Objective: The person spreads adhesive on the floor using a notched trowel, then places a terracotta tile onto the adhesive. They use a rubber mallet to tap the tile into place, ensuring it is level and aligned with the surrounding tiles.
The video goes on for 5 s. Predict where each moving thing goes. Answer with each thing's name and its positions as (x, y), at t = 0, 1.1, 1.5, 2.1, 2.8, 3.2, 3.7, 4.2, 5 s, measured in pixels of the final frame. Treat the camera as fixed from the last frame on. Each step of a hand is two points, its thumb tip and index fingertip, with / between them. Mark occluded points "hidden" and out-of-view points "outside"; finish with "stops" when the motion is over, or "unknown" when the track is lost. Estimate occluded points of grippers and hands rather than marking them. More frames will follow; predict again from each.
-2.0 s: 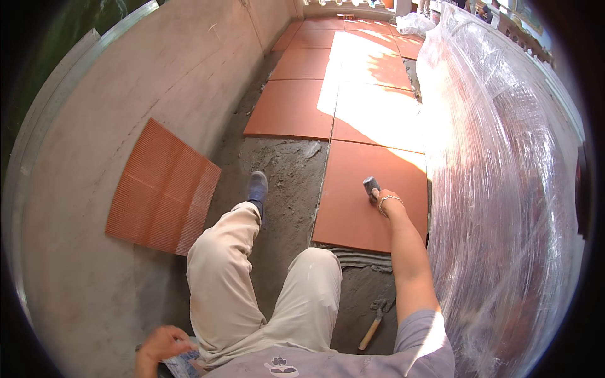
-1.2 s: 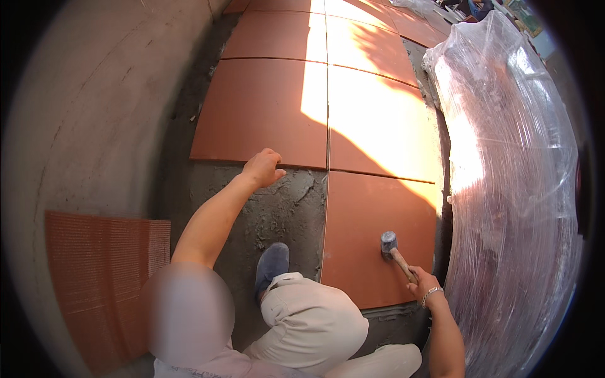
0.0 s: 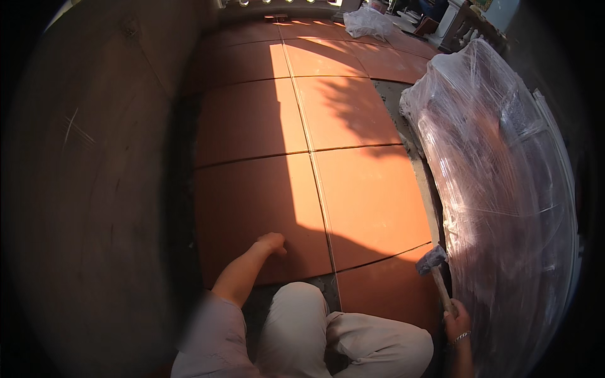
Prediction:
rubber mallet with wooden handle: (436, 270) (349, 115) (348, 121) (353, 113) (349, 116) (340, 123) (340, 125) (410, 173) (384, 208)
left hand: (282, 251)/(281, 236) (270, 232)/(259, 196) (269, 234)/(258, 197) (269, 232)/(259, 195) (269, 231)/(260, 194) stops
right hand: (445, 312)/(453, 295) (349, 131)/(355, 125) (346, 140)/(353, 135) (351, 136)/(356, 129) (350, 136)/(353, 129) (344, 144)/(347, 138) (344, 147)/(348, 140) (401, 208)/(411, 198) (388, 240)/(391, 233)

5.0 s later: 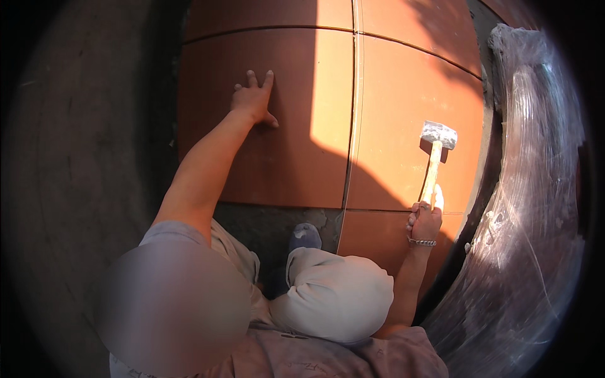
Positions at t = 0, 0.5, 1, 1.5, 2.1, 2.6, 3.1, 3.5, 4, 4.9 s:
rubber mallet with wooden handle: (436, 153) (417, 153) (450, 133) (396, 90) (400, 90) (387, 97) (328, 73) (336, 75) (329, 85) (377, 285)
left hand: (272, 125)/(270, 72) (281, 117)/(274, 71) (348, 135)/(357, 114) (348, 133)/(356, 115) (347, 134)/(355, 115) (344, 133)/(350, 108) (307, 133)/(298, 81) unknown
right hand: (423, 199)/(430, 188) (408, 201)/(417, 188) (430, 187)/(445, 173) (392, 157)/(404, 147) (387, 137)/(395, 141) (380, 145)/(385, 152) (336, 117)/(348, 121) (337, 122)/(348, 129) (332, 134)/(343, 140) (364, 307)/(366, 312)

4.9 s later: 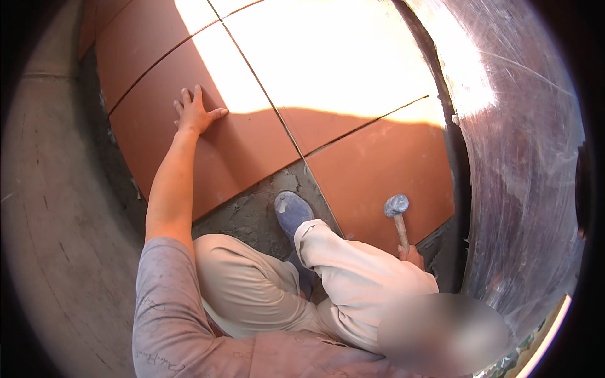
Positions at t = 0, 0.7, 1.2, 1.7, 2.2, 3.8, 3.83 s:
rubber mallet with wooden handle: (399, 218) (393, 217) (392, 211) (395, 209) (414, 237) stops
left hand: (225, 113)/(197, 86) (228, 126)/(215, 100) (328, 112)/(314, 81) (364, 172)/(357, 137) (357, 222)/(352, 183) (351, 228)/(348, 187) (352, 227)/(348, 187)
right hand: (399, 247)/(406, 253) (397, 250)/(409, 253) (406, 238)/(417, 239) (405, 235)/(414, 237) (415, 257)/(416, 264) (413, 262)/(416, 264) (413, 262)/(417, 263)

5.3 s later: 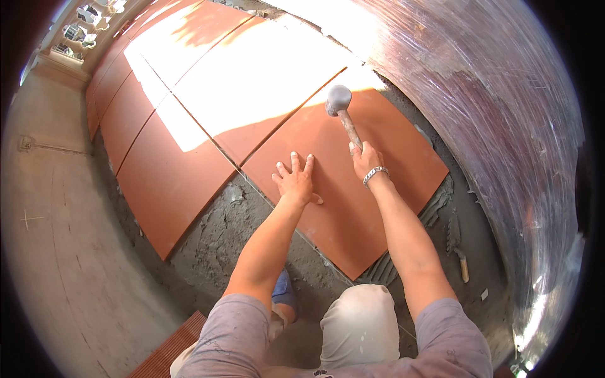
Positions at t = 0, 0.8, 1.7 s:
rubber mallet with wooden handle: (344, 115) (345, 133) (355, 169)
right hand: (351, 149)/(361, 155) (354, 163)/(363, 169) (364, 196)/(371, 199)

